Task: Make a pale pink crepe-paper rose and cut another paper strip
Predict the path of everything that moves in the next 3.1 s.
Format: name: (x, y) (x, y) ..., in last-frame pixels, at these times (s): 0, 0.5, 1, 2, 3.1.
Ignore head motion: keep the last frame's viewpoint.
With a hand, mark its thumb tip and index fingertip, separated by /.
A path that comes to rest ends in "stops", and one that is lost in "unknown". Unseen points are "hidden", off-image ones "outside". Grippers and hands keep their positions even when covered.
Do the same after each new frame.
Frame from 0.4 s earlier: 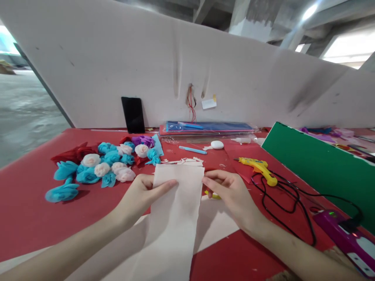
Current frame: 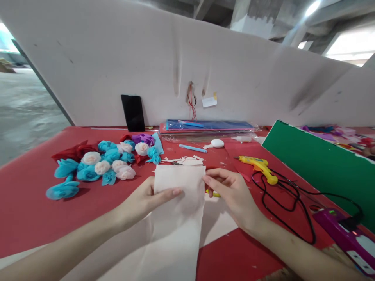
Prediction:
short pale pink crepe-paper strip: (177, 228) (180, 222) (182, 227) (178, 220) (180, 223)
left hand: (185, 188)/(186, 187) (170, 164)/(172, 167) outside/(220, 277) outside outside
right hand: (200, 177)/(200, 180) (185, 223)/(183, 217) (186, 222)/(189, 221) (186, 260)/(172, 245) outside

